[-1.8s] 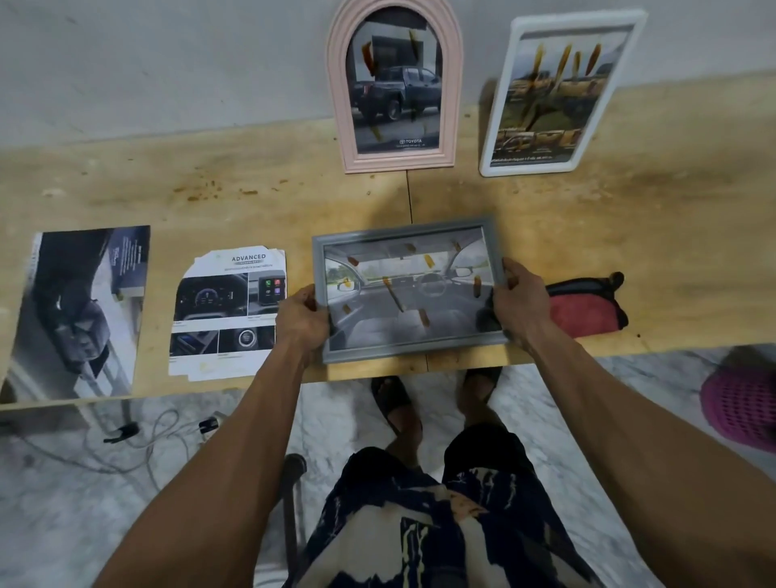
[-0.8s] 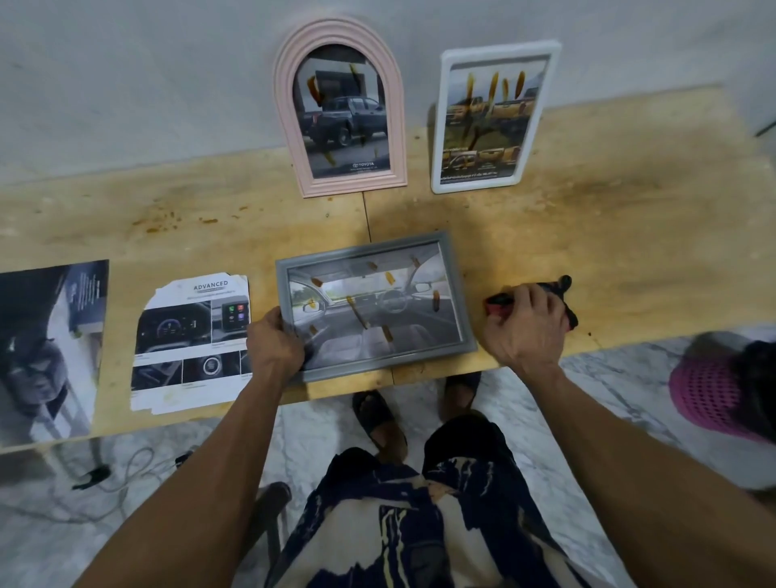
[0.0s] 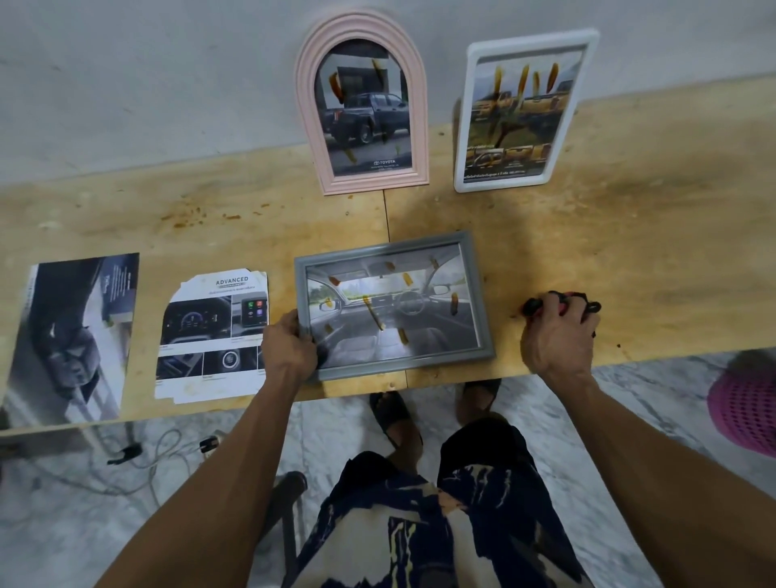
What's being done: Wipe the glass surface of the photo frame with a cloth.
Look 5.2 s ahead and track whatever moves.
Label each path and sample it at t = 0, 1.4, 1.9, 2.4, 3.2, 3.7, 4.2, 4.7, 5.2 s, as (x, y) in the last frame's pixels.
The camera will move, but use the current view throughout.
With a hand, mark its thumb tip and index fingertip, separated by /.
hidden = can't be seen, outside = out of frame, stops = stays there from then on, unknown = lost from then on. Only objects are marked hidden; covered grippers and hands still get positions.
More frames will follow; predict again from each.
red cloth with black trim: (560, 308) (446, 260) (429, 259) (381, 265) (320, 292) (324, 331) (335, 354) (448, 263) (418, 279)
left hand: (301, 336)/(305, 316) (311, 311)/(310, 288) (311, 310)/(309, 287) (311, 310)/(309, 287) (291, 309)/(289, 287) (295, 308)/(287, 280) (296, 307)/(294, 284) (306, 305)/(298, 287) (308, 307)/(298, 286)
right hand: (539, 325)/(553, 307) (435, 264)/(445, 249) (413, 263)/(425, 249) (365, 274)/(377, 257) (317, 304)/(307, 284) (325, 339)/(310, 330) (336, 351)/(329, 352) (455, 245)/(459, 247) (403, 280)/(423, 261)

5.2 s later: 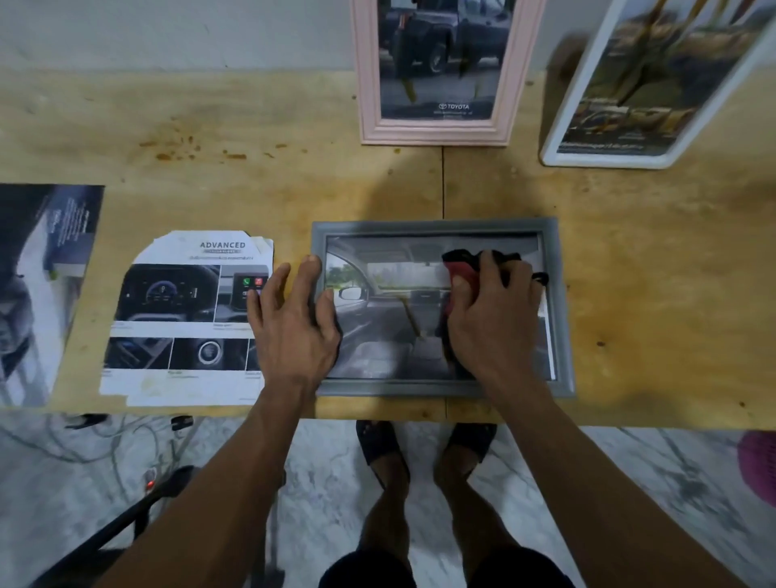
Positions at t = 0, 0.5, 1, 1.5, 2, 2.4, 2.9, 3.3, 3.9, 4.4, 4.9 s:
red cloth with black trim: (479, 274) (377, 296) (393, 368) (535, 311) (496, 313) (423, 356) (480, 369) (503, 270) (504, 364) (353, 365) (493, 263)
left hand: (324, 292)/(314, 261) (323, 292)/(312, 259) (323, 290)/(314, 260) (324, 291)/(314, 261) (324, 293)/(314, 261) (324, 292)/(314, 261) (324, 292)/(315, 261) (324, 292)/(316, 263) (322, 292)/(314, 262) (318, 290)/(314, 262) (309, 296)/(309, 261)
right hand: (464, 274)/(490, 250) (379, 308)/(390, 282) (397, 362)/(404, 362) (540, 296)/(547, 292) (489, 309)/(501, 290) (428, 339)/(429, 340) (481, 326)/(495, 354) (505, 263)/(514, 246) (511, 357)/(516, 358) (351, 374)/(360, 347) (511, 252)/(516, 256)

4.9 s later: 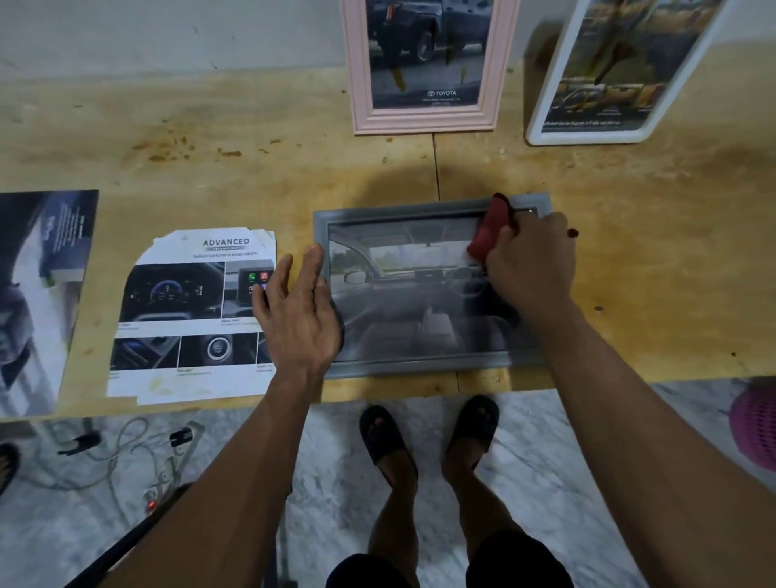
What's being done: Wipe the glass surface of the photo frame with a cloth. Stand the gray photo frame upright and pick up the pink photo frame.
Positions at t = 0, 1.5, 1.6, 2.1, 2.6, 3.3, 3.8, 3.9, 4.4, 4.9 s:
gray rectangular photo frame: (439, 285) (439, 285) (439, 285) (439, 285) (439, 285) (441, 287) (438, 220) (427, 162) outside outside
red cloth with black trim: (497, 230) (499, 275) (500, 289) (533, 305) (619, 285) (659, 286) stops
left hand: (317, 281)/(314, 247) (332, 277)/(317, 244) (331, 278)/(316, 244) (331, 277)/(319, 247) (334, 298)/(328, 281) (347, 306)/(336, 319) (273, 216)/(278, 253) (204, 165)/(226, 213) outside outside
right hand: (510, 224)/(514, 229) (519, 281)/(512, 272) (523, 298)/(514, 291) (569, 300)/(551, 301) (644, 305)/(636, 284) (568, 319)/(572, 297) (626, 215)/(604, 206) (653, 144)/(623, 134) outside outside

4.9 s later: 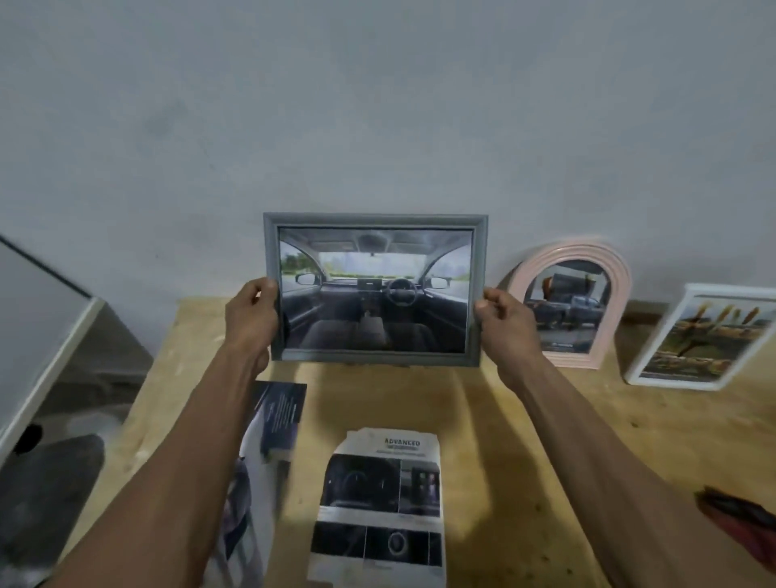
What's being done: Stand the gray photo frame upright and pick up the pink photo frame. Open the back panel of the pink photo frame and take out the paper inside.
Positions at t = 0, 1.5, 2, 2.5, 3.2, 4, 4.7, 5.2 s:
gray rectangular photo frame: (375, 290) (393, 303) stops
pink arched photo frame: (567, 307) (567, 307) (564, 303) (565, 319) (575, 474) (597, 529) (563, 509) (554, 501)
brown arched back panel: hidden hidden hidden hidden hidden (635, 564) (592, 530) (584, 520)
arched truck picture with white back: (567, 307) (567, 307) (564, 304) (566, 319) (577, 474) hidden hidden hidden
left hand: (271, 281)/(278, 284) (365, 324)/(362, 325) (515, 307)/(504, 305) (521, 311)/(518, 323) (500, 476)/(497, 478) (536, 559)/(542, 563) (542, 559)/(510, 523) (525, 539)/(496, 506)
right hand: (483, 299)/(483, 287) (515, 341)/(516, 335) (604, 334)/(637, 307) (635, 326)/(629, 322) (698, 495)/(667, 493) outside/(726, 573) (667, 553)/(662, 534) (666, 553)/(653, 536)

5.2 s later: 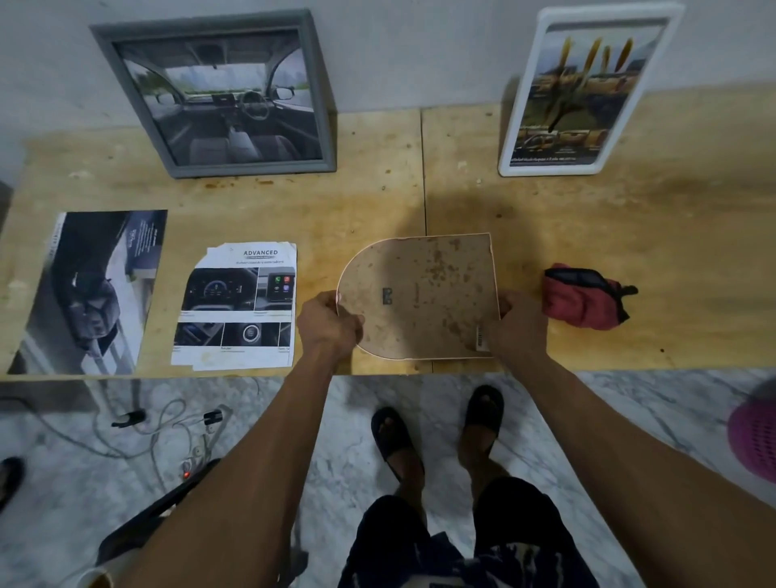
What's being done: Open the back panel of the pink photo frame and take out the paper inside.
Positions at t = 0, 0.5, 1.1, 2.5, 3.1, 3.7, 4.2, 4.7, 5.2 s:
brown arched back panel: (420, 297) (419, 297) (417, 297) (376, 301) (371, 263) (410, 171) stops
arched truck picture with white back: hidden hidden hidden (429, 323) (429, 323) (429, 323) (429, 323) (429, 323) (422, 303)
left hand: (361, 316)/(342, 295) (370, 327)/(353, 309) (384, 294)/(351, 311) (313, 305)/(308, 299) (309, 258)/(284, 250) (370, 191)/(335, 174) (372, 185)/(348, 176) (356, 232)/(334, 231) (371, 307)/(354, 300)
right hand: (488, 316)/(485, 305) (486, 319)/(495, 280) (458, 321)/(493, 280) (468, 315)/(490, 286) (444, 272)/(462, 249) (447, 193)/(471, 176) (458, 196)/(477, 178) (460, 245)/(476, 222) (464, 317)/(487, 286)

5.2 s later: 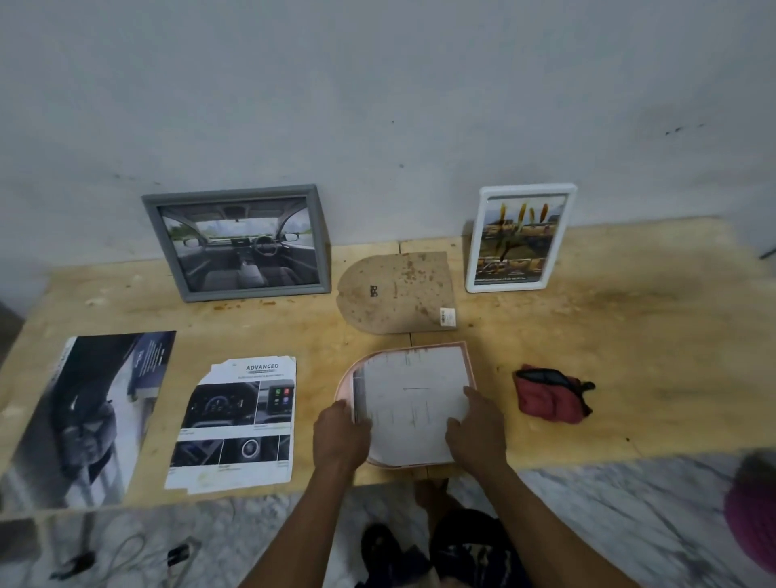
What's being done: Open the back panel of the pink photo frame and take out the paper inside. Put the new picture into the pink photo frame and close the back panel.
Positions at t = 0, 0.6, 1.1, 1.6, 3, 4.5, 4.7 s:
arched truck picture with white back: (411, 406) (404, 406) (408, 405) (386, 376) (120, 426) (85, 424) (85, 424)
left hand: (367, 416)/(350, 410) (358, 409)/(355, 408) (358, 393)/(359, 403) (339, 409)/(330, 407) (51, 435)/(31, 433) (183, 403)/(175, 399) (199, 418)/(184, 415)
right hand: (451, 420)/(468, 389) (452, 421)/(463, 390) (449, 403)/(463, 391) (430, 388)/(440, 378) (162, 421)/(166, 415) (269, 412)/(285, 395) (269, 417)/(281, 403)

